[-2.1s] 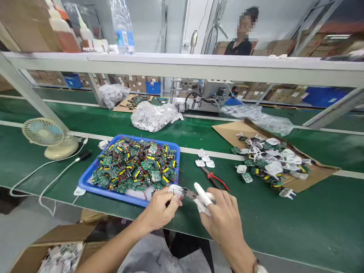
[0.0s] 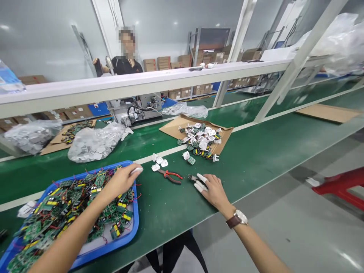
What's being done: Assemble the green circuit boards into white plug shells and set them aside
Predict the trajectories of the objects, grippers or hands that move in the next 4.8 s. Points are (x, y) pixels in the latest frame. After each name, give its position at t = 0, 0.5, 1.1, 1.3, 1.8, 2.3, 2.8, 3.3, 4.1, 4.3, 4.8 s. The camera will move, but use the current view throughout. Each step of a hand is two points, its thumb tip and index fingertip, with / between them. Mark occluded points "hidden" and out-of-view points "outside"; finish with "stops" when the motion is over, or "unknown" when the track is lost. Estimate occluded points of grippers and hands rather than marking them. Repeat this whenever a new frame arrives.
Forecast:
small wire cutters: (193, 179) (194, 179) (195, 179) (195, 178) (181, 183) (162, 190) (136, 199) (142, 194) (138, 204) (138, 204) (136, 213)
white plug shell: (137, 171) (163, 163) (163, 147) stops
white plug shell: (186, 155) (186, 155) (187, 156) (188, 153) (142, 185) (132, 201) (127, 202) (123, 208) (120, 207) (124, 207) (124, 207)
green circuit board with wires: (191, 161) (191, 161) (191, 161) (186, 156) (140, 204) (129, 224) (126, 230) (121, 233) stops
left hand: (140, 170)/(142, 170) (162, 162)/(163, 158) (189, 156)/(186, 152) (186, 151)/(188, 149) (136, 186)/(138, 179) (123, 203)/(129, 194) (120, 206)/(125, 208) (120, 212)/(128, 221) (120, 208)/(132, 216) (124, 208)/(135, 221) (116, 210)/(126, 231)

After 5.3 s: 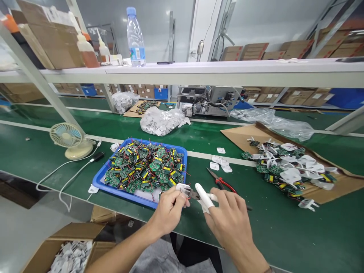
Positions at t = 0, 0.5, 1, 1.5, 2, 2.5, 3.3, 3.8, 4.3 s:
small wire cutters: (194, 195) (192, 194) (192, 196) (223, 199) (260, 211) (263, 214) (264, 214) (239, 202) (211, 189)
white plug shell: (183, 189) (184, 188) (185, 189) (167, 171) (166, 148) (210, 156) (212, 148) stops
white plug shell: hidden hidden hidden hidden hidden hidden (253, 151) (236, 188) (202, 199)
green circuit board with wires: hidden hidden hidden (247, 156) (247, 156) (247, 156) (233, 168) (220, 180) hidden
left hand: (184, 192)/(188, 207) (185, 193)/(190, 206) (183, 194)/(188, 209) (171, 178)/(176, 182) (170, 153)/(176, 152) (213, 157)/(216, 153) (260, 156)/(258, 150) (224, 191)/(233, 183) (194, 205)/(202, 205)
right hand: (211, 202)/(209, 209) (206, 199)/(205, 207) (205, 207)/(201, 211) (230, 209)/(226, 197) (270, 224)/(266, 213) (272, 226)/(275, 215) (272, 225)/(278, 213) unknown

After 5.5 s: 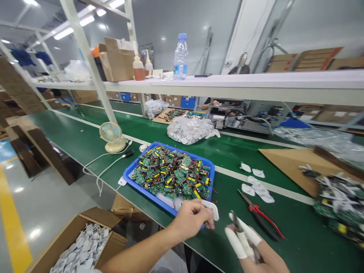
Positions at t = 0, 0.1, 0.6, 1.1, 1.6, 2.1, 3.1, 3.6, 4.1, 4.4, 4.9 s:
small wire cutters: (231, 223) (231, 223) (226, 220) (224, 220) (221, 222) (222, 219) (221, 219) (271, 246) outside outside outside
white plug shell: (210, 209) (211, 211) (205, 207) (208, 206) (212, 208) (211, 210) (212, 202) (179, 150) (207, 144) (251, 179) hidden
left hand: (213, 211)/(214, 227) (213, 211)/(215, 227) (207, 209)/(210, 223) (211, 210)/(212, 225) (209, 207)/(209, 227) (210, 213)/(213, 229) (207, 206)/(211, 222) (183, 152)/(180, 160) (209, 151)/(205, 154) (247, 184)/(252, 175) (291, 200)/(293, 188)

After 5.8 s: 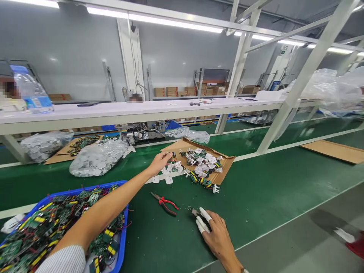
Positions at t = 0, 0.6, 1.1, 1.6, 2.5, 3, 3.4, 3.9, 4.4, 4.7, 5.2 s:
small wire cutters: (195, 212) (151, 207) (134, 216) (127, 218) (117, 232) (120, 235) (117, 239) (129, 223) (133, 238) (131, 236) (132, 239)
white plug shell: hidden (120, 245) (102, 250) (115, 230) (109, 234) (117, 229) (122, 231) (115, 240) (113, 237) (114, 238) (116, 240)
green circuit board with wires: (172, 155) (123, 215) (105, 222) (101, 243) (104, 251) (113, 259) (111, 265) outside (113, 264) (116, 264) (116, 268)
left hand: (173, 152)/(173, 157) (126, 208)/(130, 211) (98, 213)/(114, 209) (88, 241)/(105, 226) (116, 237)/(117, 224) (120, 236)/(127, 231) (128, 243)/(127, 243) (118, 240)/(124, 261) (114, 237)/(125, 249) (117, 239)/(127, 253) (116, 244)/(123, 260)
right hand: (204, 221)/(200, 208) (143, 223)/(145, 212) (121, 233)/(127, 225) (111, 236)/(117, 230) (121, 237)/(112, 228) (128, 239)/(118, 232) (131, 241)/(121, 228) (124, 238)/(124, 229) (149, 236)/(146, 244) stops

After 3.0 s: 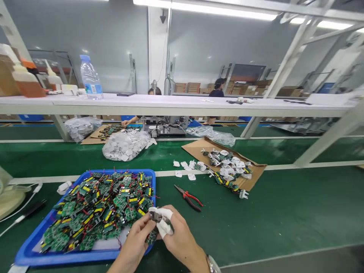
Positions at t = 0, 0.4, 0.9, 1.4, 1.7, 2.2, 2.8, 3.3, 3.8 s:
small wire cutters: (157, 217) (153, 220) (165, 209) (166, 222) (164, 221) (164, 223) (163, 231) (162, 223) (161, 225)
white plug shell: (154, 212) (155, 214) (154, 220) (150, 218) (151, 218) stops
green circuit board with wires: (152, 236) (152, 241) (153, 247) (153, 241) (155, 241) (154, 244) (152, 247) hidden hidden
left hand: (158, 218)/(160, 215) (160, 225)/(157, 225) (159, 221)/(162, 241) (152, 218)/(161, 230) (154, 220)/(162, 234) (152, 224)/(159, 239) (149, 222)/(155, 246) (151, 225)/(156, 242) (153, 226)/(160, 239)
right hand: (164, 223)/(156, 214) (165, 225)/(157, 212) (162, 221)/(161, 213) (182, 225)/(179, 231) (179, 224)/(179, 234) (179, 226)/(177, 233) (165, 238)/(160, 231) (177, 226)/(177, 236) (174, 225)/(175, 237)

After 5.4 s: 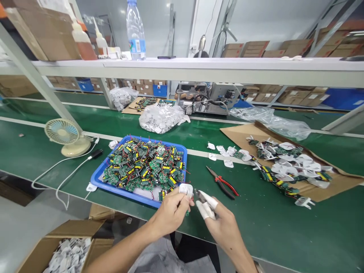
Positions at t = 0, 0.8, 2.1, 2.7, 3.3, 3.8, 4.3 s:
small wire cutters: (199, 196) hidden (258, 212) (260, 211) (232, 194) (206, 177) (198, 178)
white plug shell: (186, 190) (153, 140) hidden hidden hidden hidden hidden
white plug shell: (245, 155) (245, 155) (245, 155) (246, 154) (235, 141) (188, 180) (185, 183)
green circuit board with wires: (238, 155) (238, 155) (238, 155) (241, 155) (226, 144) (178, 191) (176, 197)
left hand: (186, 194)/(191, 209) (155, 139)/(155, 134) (239, 159)/(238, 149) (244, 158)/(244, 152) (225, 146)/(224, 143) (180, 194)/(185, 190) (185, 201)/(182, 194)

